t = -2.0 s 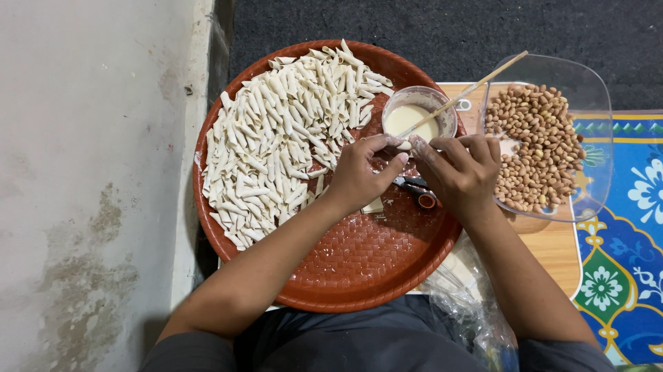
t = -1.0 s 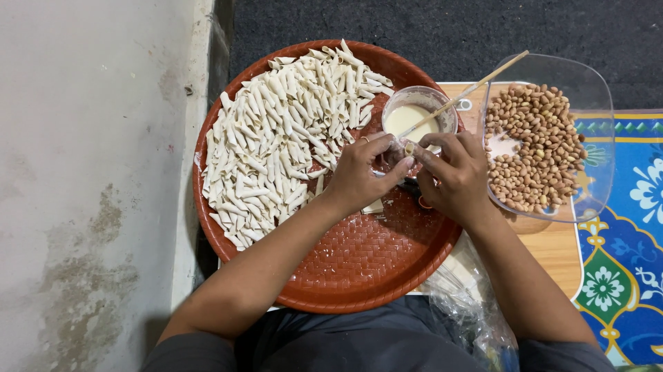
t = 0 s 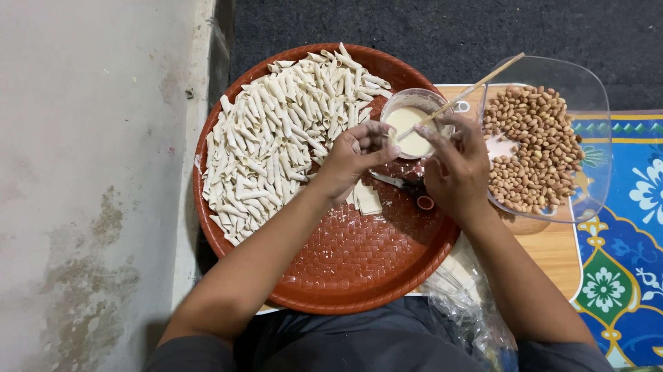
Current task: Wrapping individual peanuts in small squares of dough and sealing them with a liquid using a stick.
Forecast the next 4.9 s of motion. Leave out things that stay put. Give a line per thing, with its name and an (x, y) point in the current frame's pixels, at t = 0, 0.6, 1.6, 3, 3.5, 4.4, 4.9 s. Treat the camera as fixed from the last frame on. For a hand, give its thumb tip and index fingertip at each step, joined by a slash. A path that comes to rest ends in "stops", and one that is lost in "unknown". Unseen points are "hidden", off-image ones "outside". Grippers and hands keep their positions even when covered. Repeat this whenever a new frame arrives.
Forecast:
wooden brush with orange tip: (461, 96) (461, 96) (461, 96) (501, 144) (482, 166) (485, 166) (472, 174)
small pale dough wrapper: (392, 135) (336, 64) hidden hidden hidden hidden hidden
small pale dough wrapper: hidden (348, 160) (358, 161) (382, 132) (385, 133) stops
left hand: (396, 150)/(387, 137) (343, 74)/(332, 68) (348, 201)/(345, 179) (376, 142)/(374, 139) stops
right hand: (440, 149)/(421, 129) (437, 136)/(450, 97) (421, 140)/(434, 112) (478, 124)/(496, 131) (447, 146)/(468, 152) (461, 141)/(479, 149) (442, 152)/(461, 158)

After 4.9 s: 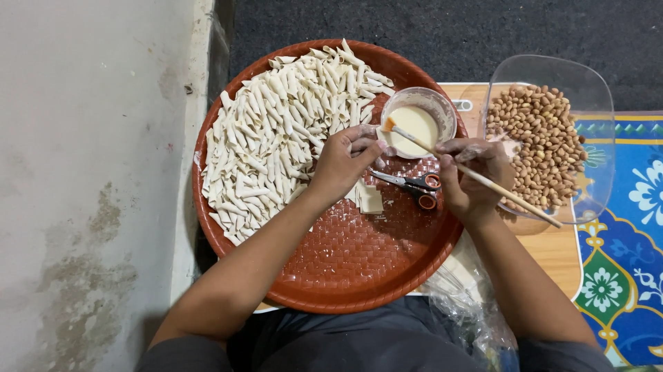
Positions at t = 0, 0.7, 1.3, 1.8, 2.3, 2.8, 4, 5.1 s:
wooden brush with orange tip: (472, 174) (480, 175) (465, 181) (480, 182) (470, 114) (473, 122) stops
small pale dough wrapper: (385, 135) (386, 129) (384, 132) (384, 128) (378, 128) (384, 131) (405, 139) (406, 142)
left hand: (380, 145)/(375, 133) (382, 141)/(377, 131) (379, 142)/(376, 131) (377, 141)/(373, 132) (371, 135)/(370, 131) (376, 142)/(375, 141) (397, 156)/(392, 148) (398, 156)/(400, 151)
right hand: (442, 151)/(461, 158) (458, 151)/(479, 156) (437, 160)/(460, 161) (451, 155)/(476, 156) (476, 135)/(505, 91) (516, 165)/(510, 154) (417, 147)/(416, 150) (417, 144)/(420, 149)

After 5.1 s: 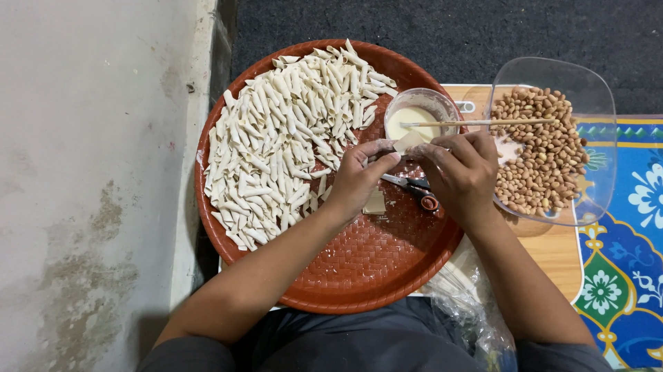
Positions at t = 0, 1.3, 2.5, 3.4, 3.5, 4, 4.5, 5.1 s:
left hand: (401, 157)/(402, 151) (398, 152)/(401, 151) (404, 156)/(403, 153) (406, 166)/(408, 164) (407, 165)/(409, 162) (408, 167)/(407, 169) (411, 171)/(412, 161) (409, 154)/(403, 158)

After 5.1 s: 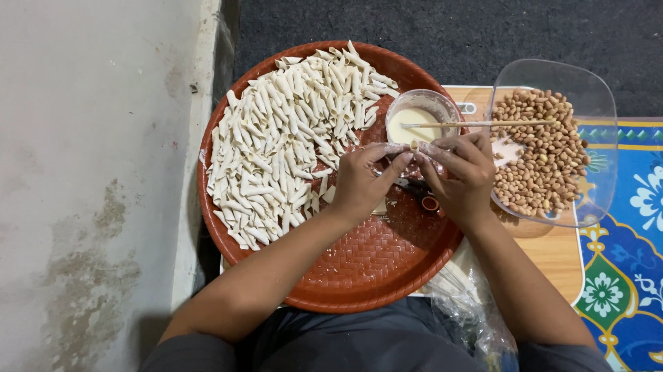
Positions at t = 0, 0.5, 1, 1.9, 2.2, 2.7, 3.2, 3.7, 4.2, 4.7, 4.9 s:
wooden brush with orange tip: (478, 124) (478, 124) (478, 124) (484, 124) (481, 123) (470, 133) (508, 143) (488, 166) (505, 172) (500, 171) (497, 180)
small pale dough wrapper: (414, 146) (407, 150) (324, 71) hidden hidden hidden hidden hidden hidden hidden hidden
small pale dough wrapper: hidden hidden (354, 160) (358, 156) (358, 157) (378, 141) (382, 138) (387, 136) stops
left hand: (411, 154)/(405, 157) (406, 152)/(395, 154) (330, 77)/(313, 78) (349, 197)/(354, 173) (349, 190)/(348, 179) (373, 145)/(368, 142) (379, 147)/(371, 141) (384, 144)/(376, 137) stops
right hand: (421, 152)/(425, 150) (424, 160)/(414, 147) (473, 137)/(505, 108) (479, 118)/(483, 132) (485, 112)/(559, 110) (452, 126)/(447, 133) (505, 132)/(506, 132) (474, 153)/(490, 155) (495, 159)/(517, 158) (494, 158)/(516, 160) (489, 164)/(510, 168)

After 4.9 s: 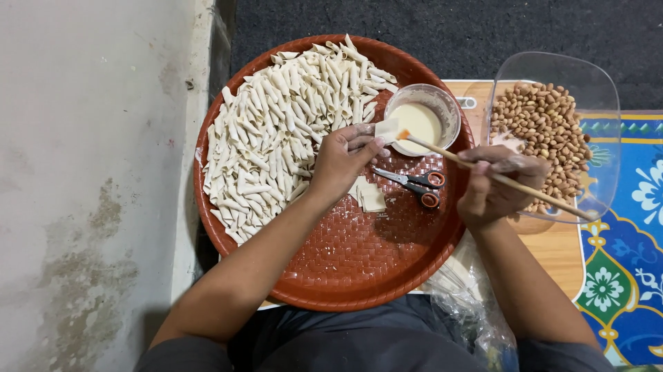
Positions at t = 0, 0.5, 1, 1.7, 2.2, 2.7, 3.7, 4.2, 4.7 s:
wooden brush with orange tip: (495, 177) (497, 166) (475, 107) stops
small pale dough wrapper: (386, 130) (386, 131) (383, 132) (383, 133) (388, 136) (396, 145) stops
left hand: (378, 146)/(375, 129) (380, 145)/(374, 131) (377, 144)/(378, 136) (381, 152)/(373, 134) (384, 154)/(380, 135) (390, 158)/(382, 142) (396, 163)/(390, 146) (392, 162)/(386, 147) (391, 160)/(385, 143)
right hand: (487, 161)/(508, 164) (492, 155)/(514, 158) (467, 117)/(543, 76) (512, 146)/(509, 144) (459, 141)/(463, 129) (412, 153)/(408, 158) (417, 154)/(414, 158) stops

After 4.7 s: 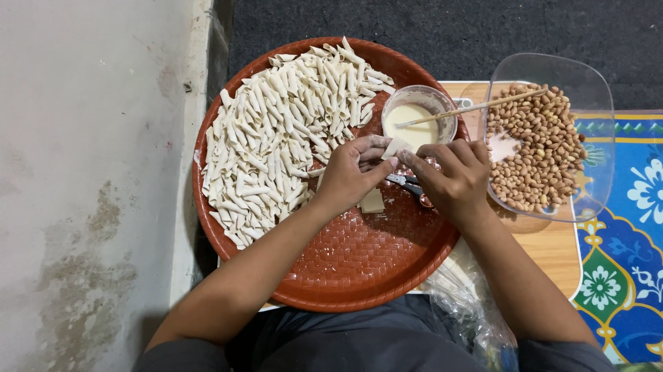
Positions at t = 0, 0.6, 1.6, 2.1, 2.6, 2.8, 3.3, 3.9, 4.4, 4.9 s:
small pale dough wrapper: (396, 149) (396, 151) (396, 155) (393, 154) (395, 155) (397, 154) (402, 150) (398, 153) (342, 106) hidden
left hand: (389, 161)/(383, 144) (390, 163)/(389, 145) (390, 162)/(394, 148) (391, 166)/(394, 154) (393, 165)/(393, 154) (390, 169)/(396, 154) (393, 168)/(398, 158) (401, 161)/(394, 158) (353, 107)/(349, 102) (301, 73)/(304, 79)
right hand: (416, 153)/(413, 156) (411, 157)/(412, 160) (414, 151)/(420, 162) (412, 151)/(419, 159) (414, 151)/(423, 164) (413, 151)/(423, 163) (413, 152)/(418, 153) (417, 164)/(406, 154) (426, 154)/(416, 132) (414, 157)/(409, 133)

